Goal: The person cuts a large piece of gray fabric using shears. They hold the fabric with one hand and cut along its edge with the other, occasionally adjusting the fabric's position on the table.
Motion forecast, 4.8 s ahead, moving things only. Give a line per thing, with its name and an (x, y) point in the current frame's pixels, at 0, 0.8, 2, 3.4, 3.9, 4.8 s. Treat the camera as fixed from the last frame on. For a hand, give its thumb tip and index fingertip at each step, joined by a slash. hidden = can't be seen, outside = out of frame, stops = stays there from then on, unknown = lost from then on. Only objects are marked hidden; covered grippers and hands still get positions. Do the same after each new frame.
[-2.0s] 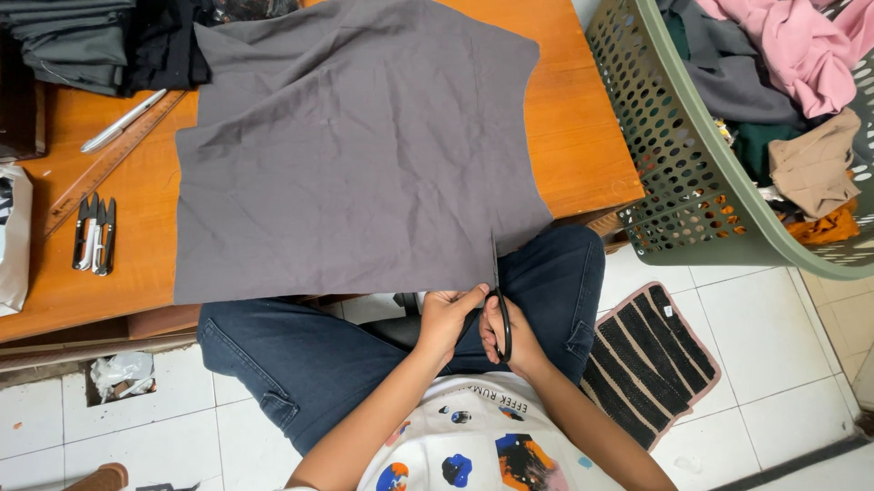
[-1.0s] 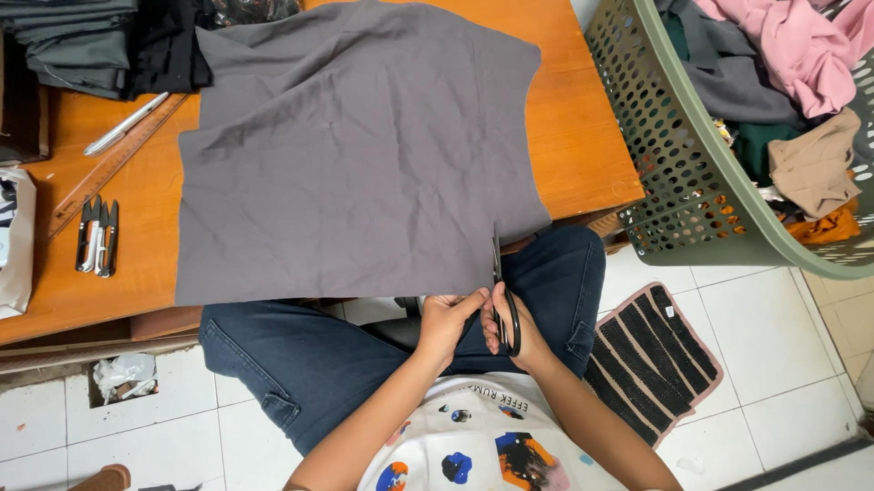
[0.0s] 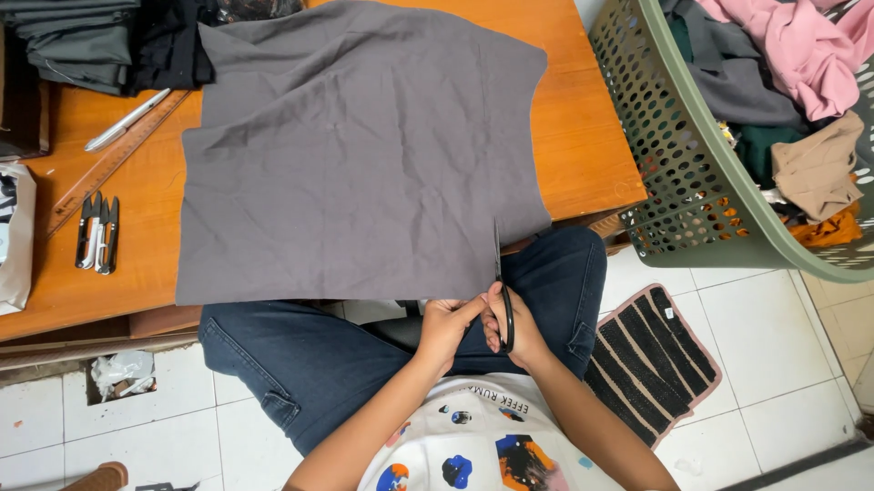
right hand: (495, 278)/(480, 304) (491, 283)/(477, 305) (496, 267)/(481, 294) (492, 269)/(479, 294) (488, 269)/(480, 298) (497, 263)/(488, 284)

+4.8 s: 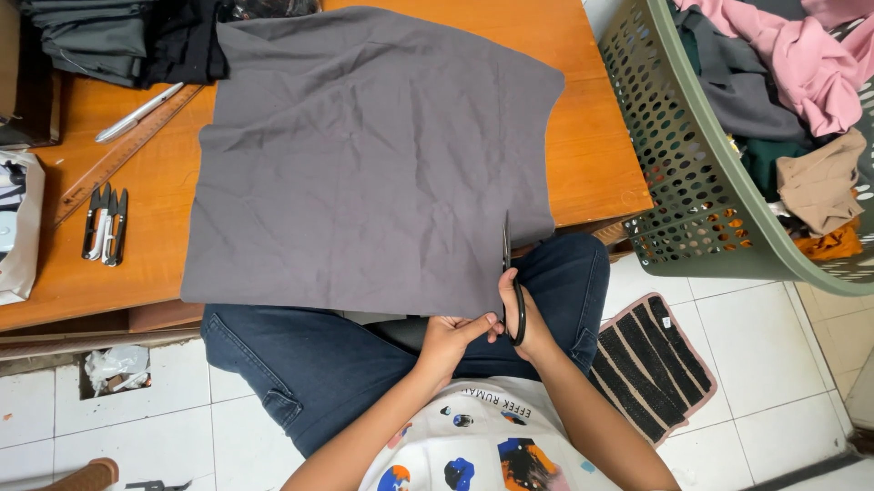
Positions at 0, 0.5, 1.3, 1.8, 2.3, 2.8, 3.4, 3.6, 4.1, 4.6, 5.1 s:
large gray fabric piece: (374, 165) (373, 165) (372, 165) (373, 166) (371, 158) (376, 141) (380, 139) (376, 138) (365, 147) (353, 159) (347, 167)
left hand: (497, 316)/(498, 315) (497, 321)/(495, 318) (496, 325)/(493, 317) (495, 327)/(491, 322) (494, 310)/(496, 310) (472, 307)/(468, 332) (479, 200)/(460, 145) (476, 206)/(456, 146) (467, 202)/(442, 145) (467, 131)/(474, 107) (446, 98)/(435, 60)
right hand: (506, 266)/(494, 286) (492, 239)/(494, 265) (484, 232)/(480, 262) (489, 242)/(482, 265) (501, 257)/(485, 289) (490, 273)/(487, 293) (482, 278)/(484, 286) (484, 289)/(474, 287) (482, 272)/(471, 280) (487, 277)/(477, 292) (483, 282)/(475, 284)

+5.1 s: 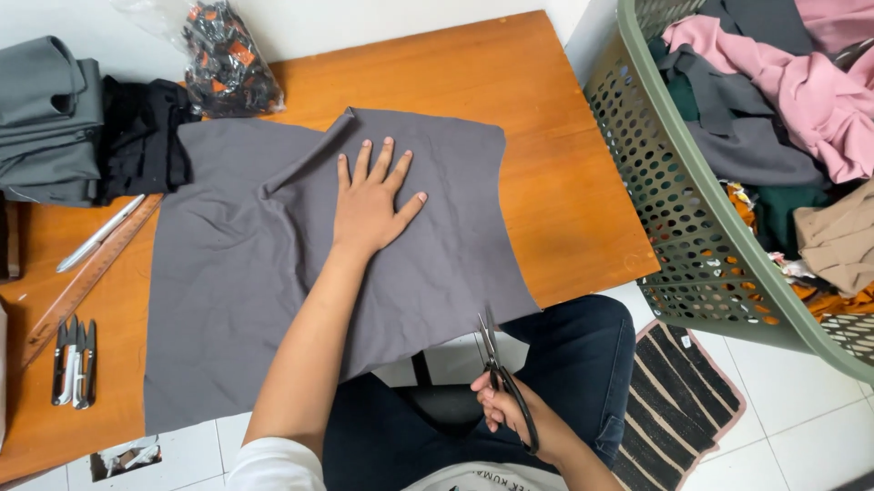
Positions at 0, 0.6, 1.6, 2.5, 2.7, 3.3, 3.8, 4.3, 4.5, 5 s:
large gray fabric piece: (328, 259) (327, 252) (324, 244) stops
black-handled shears: (497, 371) (491, 365) (490, 355) stops
left hand: (422, 193)/(408, 151) (452, 312)/(437, 255) (450, 300)/(432, 249) (456, 305)/(431, 249) (456, 306)/(431, 250) unknown
right hand: (482, 389)/(473, 389) (487, 394)/(468, 380) (492, 373)/(466, 371) (495, 372)/(469, 380) (489, 366)/(470, 378) (486, 358)/(470, 375) (485, 358)/(476, 379) stops

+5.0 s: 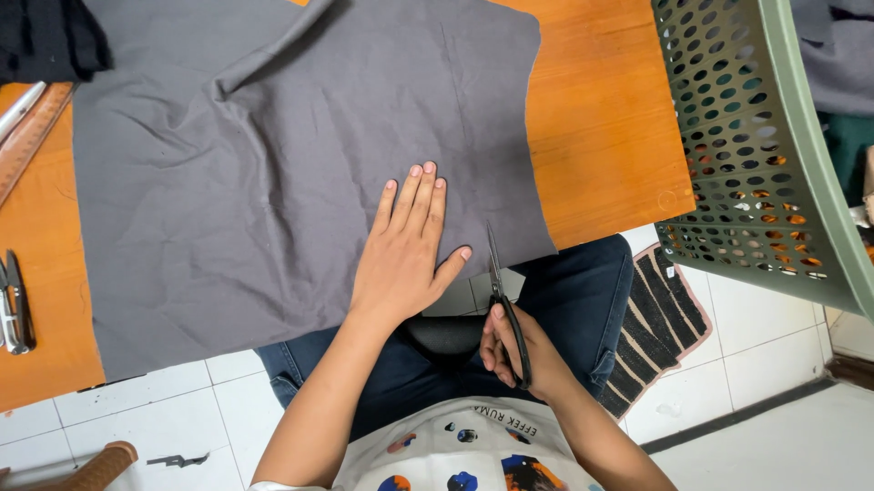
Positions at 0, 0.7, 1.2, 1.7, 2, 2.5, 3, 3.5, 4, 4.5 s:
black-handled shears: (501, 301) (500, 301) (501, 302) (507, 315) (504, 294) (499, 276) stops
right hand: (495, 301)/(482, 330) (492, 302)/(481, 333) (493, 307)/(489, 338) (495, 325)/(492, 347) (500, 295)/(490, 322) (487, 280)/(479, 304) (488, 275)/(482, 303) stops

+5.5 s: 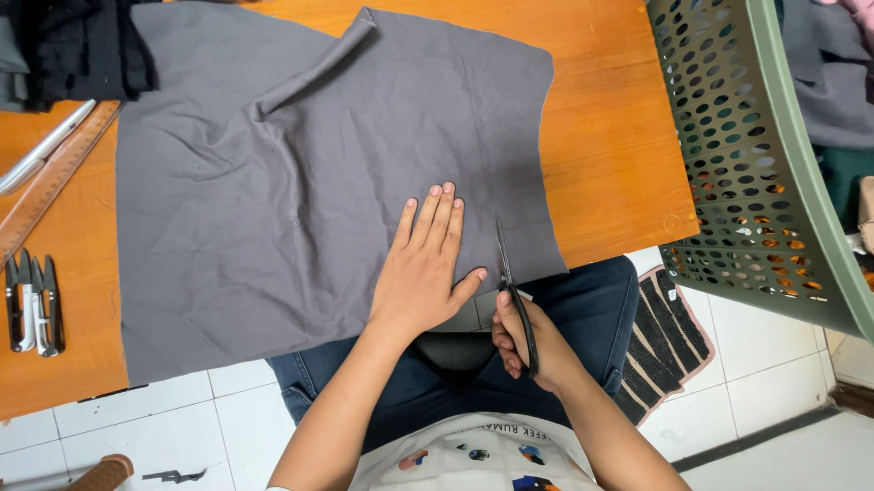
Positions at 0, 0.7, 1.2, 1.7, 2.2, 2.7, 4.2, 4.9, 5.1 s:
large gray fabric piece: (332, 184) (331, 179) (329, 177) (332, 187) (343, 208) (344, 207) (336, 201) stops
black-handled shears: (511, 288) (511, 288) (510, 289) (513, 296) (516, 332) (508, 300) (505, 295) stops
left hand: (486, 272)/(459, 202) (485, 269)/(459, 201) (484, 270)/(459, 202) (485, 275)/(461, 204) (491, 292)/(466, 227) (487, 264)/(466, 202) (486, 263)/(462, 204) unknown
right hand: (501, 287)/(492, 320) (500, 290)/(493, 325) (499, 290)/(493, 326) (508, 299)/(501, 335) (515, 333)/(499, 364) (504, 301)/(491, 335) (505, 289)/(484, 324) stops

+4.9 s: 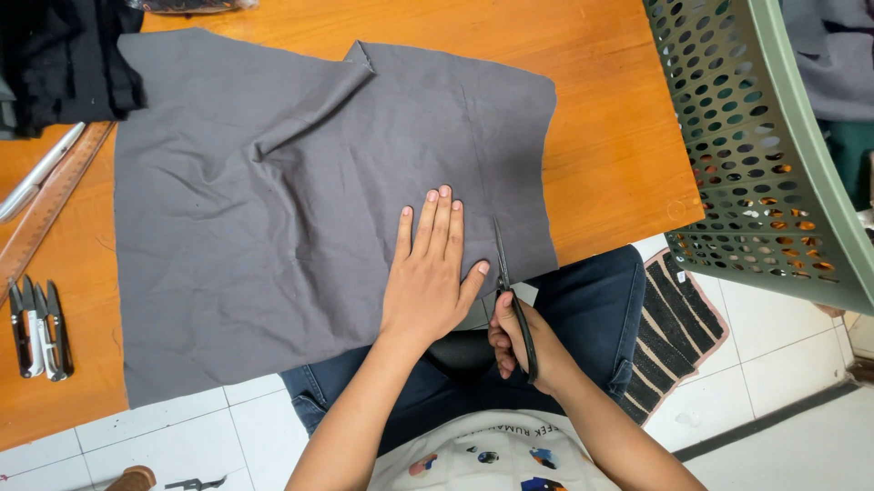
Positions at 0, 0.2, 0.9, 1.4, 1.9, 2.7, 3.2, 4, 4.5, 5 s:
large gray fabric piece: (329, 209) (329, 209) (329, 208) (328, 207) (327, 210) (334, 231) (340, 242) (332, 231) stops
black-handled shears: (508, 292) (508, 290) (507, 290) (507, 288) (507, 291) (526, 335) (515, 329) (506, 295) stops
right hand: (503, 287)/(490, 324) (502, 289)/(490, 325) (499, 293)/(487, 325) (499, 294)/(485, 326) (496, 296)/(486, 325) (505, 377)/(502, 368) (495, 354)/(499, 364) (482, 307)/(487, 326) (482, 304)/(487, 327) (487, 302)/(479, 325)

